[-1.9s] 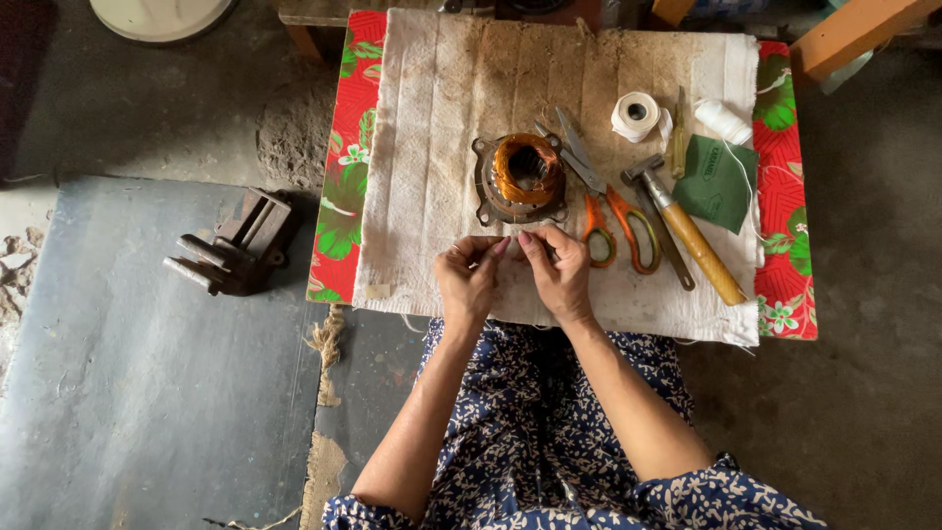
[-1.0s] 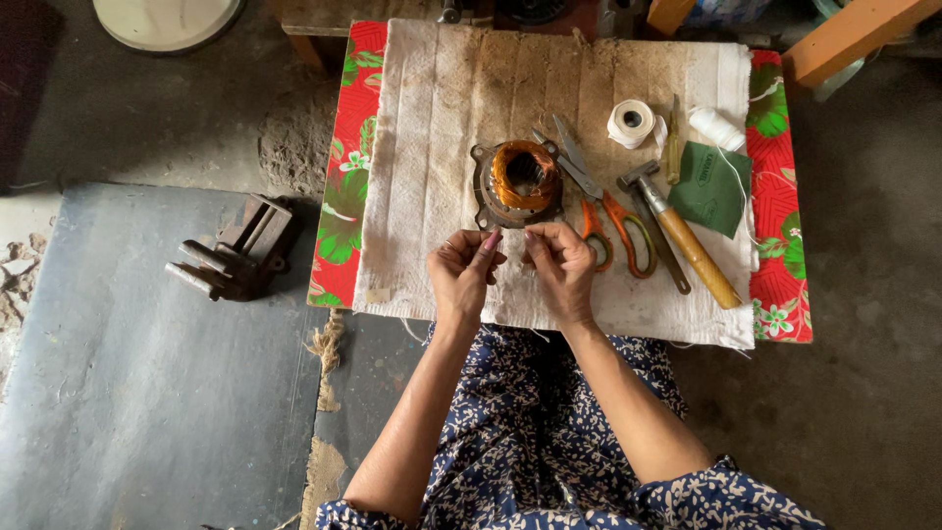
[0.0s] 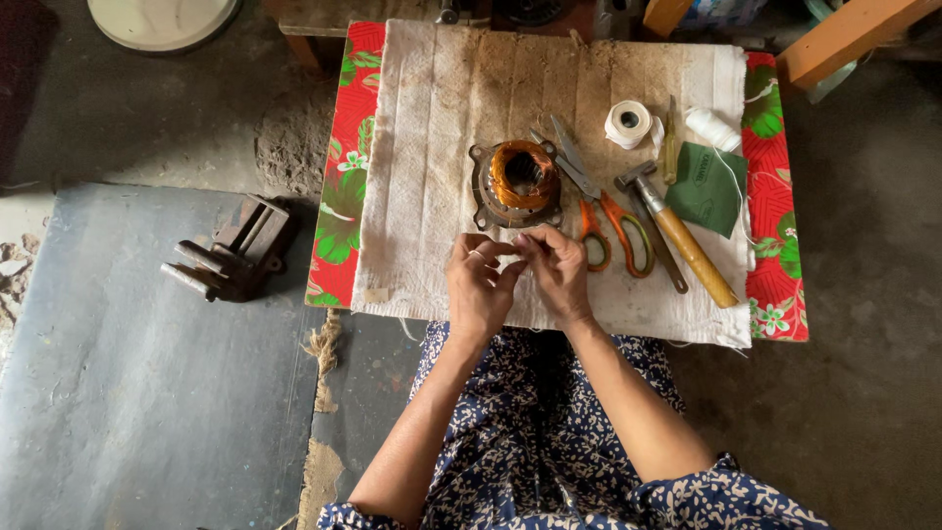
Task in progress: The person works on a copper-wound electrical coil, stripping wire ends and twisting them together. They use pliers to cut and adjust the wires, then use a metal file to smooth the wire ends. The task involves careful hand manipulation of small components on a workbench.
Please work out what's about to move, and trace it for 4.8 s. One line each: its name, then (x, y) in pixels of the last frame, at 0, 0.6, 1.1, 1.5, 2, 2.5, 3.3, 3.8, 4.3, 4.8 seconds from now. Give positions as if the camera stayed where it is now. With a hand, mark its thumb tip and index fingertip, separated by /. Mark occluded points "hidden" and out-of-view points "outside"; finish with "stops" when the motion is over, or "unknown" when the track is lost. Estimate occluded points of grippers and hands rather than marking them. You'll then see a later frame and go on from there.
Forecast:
left hand: (520, 264)/(514, 250) (495, 240)/(501, 238) (515, 263)/(511, 251) (488, 249)/(478, 242) (514, 237)/(517, 251) (518, 258)/(517, 247) (514, 234)/(515, 246) (527, 257)/(518, 245) (503, 243)/(502, 240) (517, 262)/(523, 257)
right hand: (520, 240)/(514, 244) (504, 254)/(505, 252) (521, 239)/(510, 238) (534, 240)/(531, 237) (503, 262)/(495, 256) (511, 237)/(513, 239) (504, 258)/(503, 260) (517, 232)/(517, 231) stops

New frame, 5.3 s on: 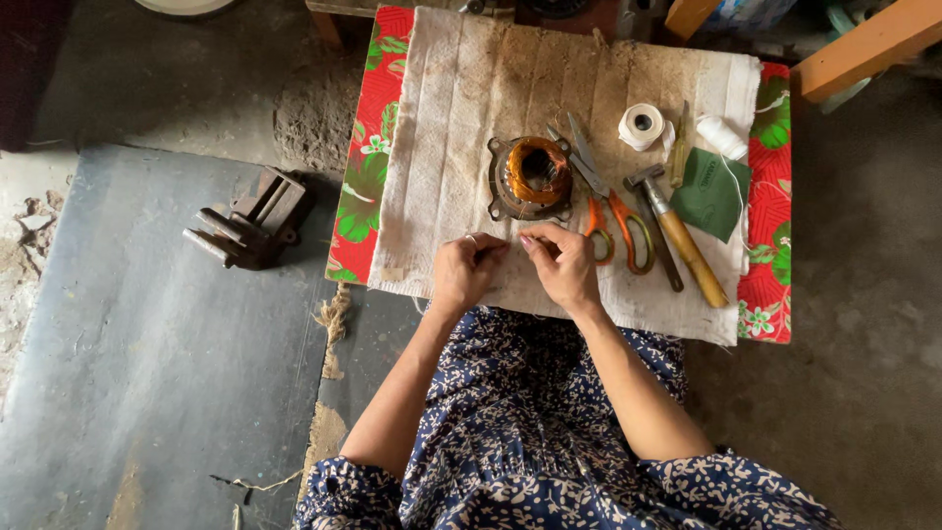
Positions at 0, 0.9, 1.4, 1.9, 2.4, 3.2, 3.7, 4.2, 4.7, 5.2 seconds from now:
thin copper wire leads: (515, 240) (514, 231) (514, 231) (513, 234) (512, 231) (515, 232) (524, 221) stops
left hand: (500, 253)/(499, 245) (503, 243)/(492, 253) (502, 249)/(493, 253) (502, 254)/(492, 258) (488, 245)/(488, 260) (497, 252)/(494, 258) (515, 215)/(521, 216) (519, 213)/(526, 215) (525, 215)/(526, 222) (518, 216)/(519, 225)
right hand: (526, 241)/(520, 234) (540, 229)/(535, 204) (533, 232)/(529, 207) (535, 226)/(530, 200) (536, 224)/(533, 205) (530, 232)/(532, 217) (535, 230)/(533, 238) (536, 231)/(535, 241) (535, 228)/(532, 237) (534, 224)/(528, 231)

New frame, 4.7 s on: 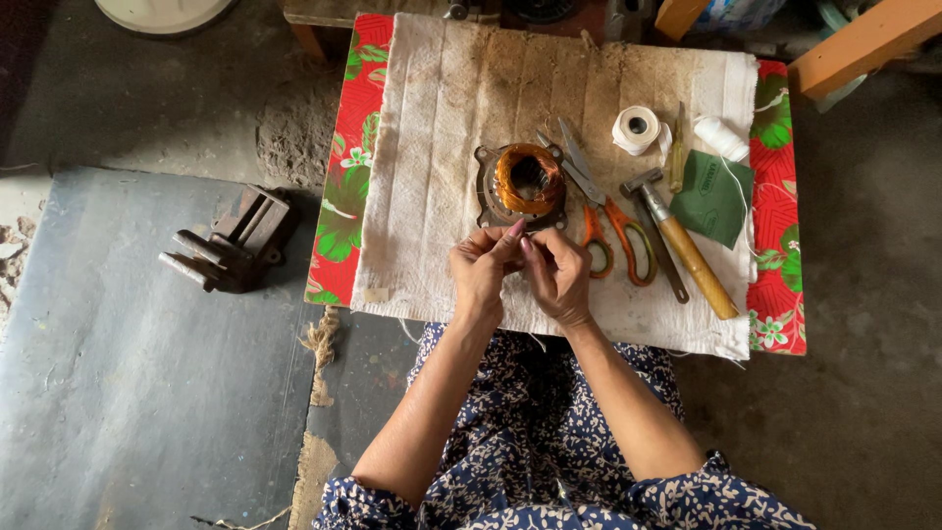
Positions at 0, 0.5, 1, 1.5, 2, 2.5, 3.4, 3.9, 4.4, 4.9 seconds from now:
left hand: (517, 228)/(519, 235) (510, 229)/(512, 238) (510, 226)/(512, 236) (517, 224)/(516, 235) (520, 252)/(523, 242) (505, 227)/(505, 225) (517, 234)/(520, 227) (515, 245)/(518, 229) (494, 262)/(505, 244) (511, 225)/(509, 214)
right hand: (528, 242)/(526, 251) (527, 238)/(521, 245) (542, 231)/(536, 227) (518, 257)/(515, 266) (522, 232)/(519, 235) (534, 224)/(532, 229) (526, 247)/(526, 243) (519, 250)/(517, 241) (517, 255)/(514, 245) (538, 236)/(539, 227)

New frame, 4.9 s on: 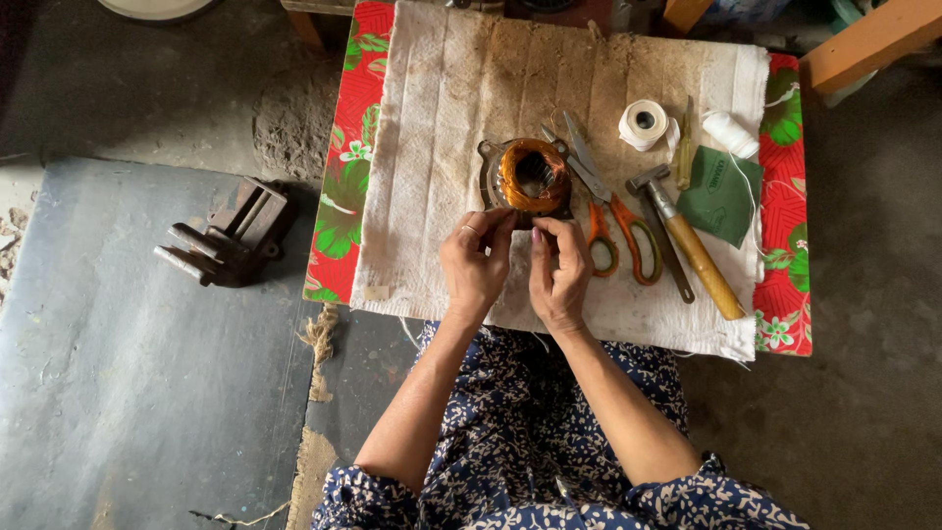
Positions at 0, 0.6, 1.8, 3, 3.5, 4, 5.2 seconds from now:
left hand: (510, 219)/(508, 208) (512, 212)/(518, 222) (509, 216)/(516, 221) (514, 230)/(515, 216) (519, 222)/(514, 212) (511, 223)/(523, 208) (501, 231)/(504, 228)
right hand: (538, 231)/(539, 221) (531, 229)/(530, 225) (532, 231)/(530, 222) (525, 234)/(525, 233) (530, 234)/(531, 235) (522, 238)/(521, 236) (523, 233)/(534, 222)

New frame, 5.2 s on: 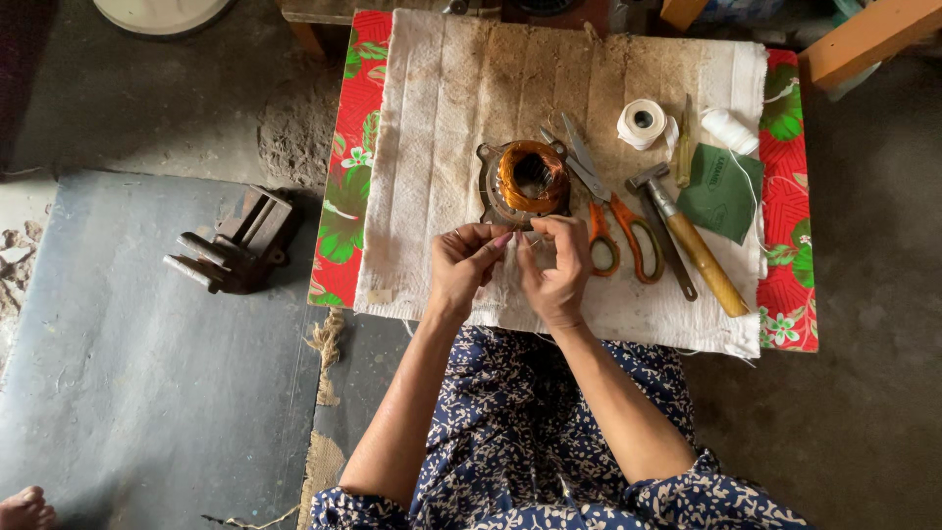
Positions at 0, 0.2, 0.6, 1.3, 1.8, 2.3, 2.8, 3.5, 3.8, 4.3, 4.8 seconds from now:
thin copper wire leads: (518, 231) (513, 230) (519, 233) (519, 234) (519, 238) (518, 238) (519, 236) (523, 229) (534, 241) stops
left hand: (505, 235)/(508, 232) (500, 244)/(504, 239) (502, 247)/(509, 239) (501, 252)/(507, 249) (503, 254)/(508, 251) (503, 255)/(509, 250) (503, 253)/(509, 252) (506, 255)/(513, 252) stops
right hand: (525, 236)/(537, 225) (513, 227)/(529, 218) (533, 217)/(540, 216) (531, 215)/(536, 216) (524, 219)/(533, 199) (521, 212)/(530, 198) (520, 206)/(530, 203) (539, 192)/(541, 189) (551, 215)/(549, 231) (532, 226)/(534, 228) (538, 233)/(539, 228)

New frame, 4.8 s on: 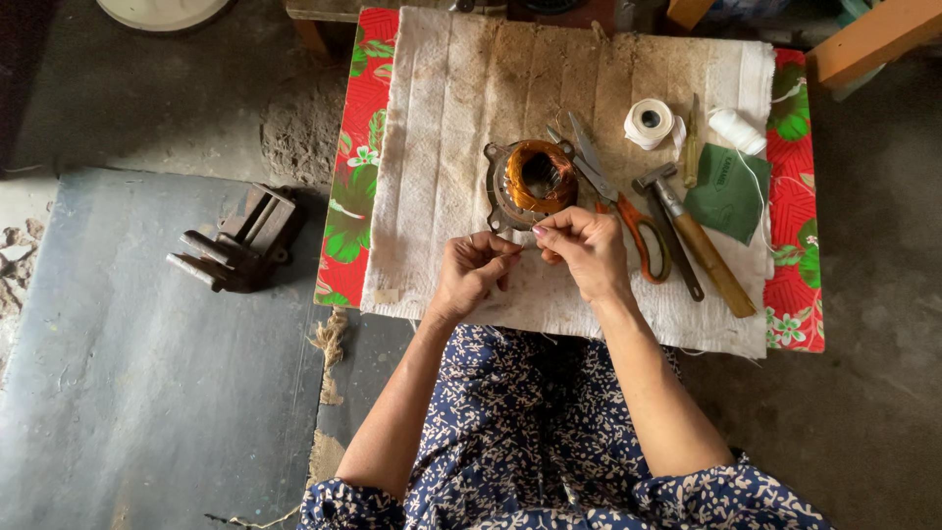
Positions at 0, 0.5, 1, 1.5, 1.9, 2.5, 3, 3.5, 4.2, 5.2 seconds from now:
left hand: (511, 257)/(517, 254) (512, 257)/(518, 252) (520, 261)/(522, 261) (519, 265)/(526, 258) (523, 268)/(526, 262) (522, 267)/(525, 261) (524, 269)/(521, 265) (523, 270)/(521, 267) (514, 265)/(512, 264) (520, 274)/(524, 267)
right hand: (539, 232)/(540, 227) (541, 229)/(541, 227) (517, 252)/(513, 245) (533, 230)/(533, 232) (525, 225)/(529, 231) (549, 229)/(534, 226) (570, 219)/(534, 231) (580, 220)/(525, 226) (555, 234)/(548, 227) (527, 241)/(527, 229)

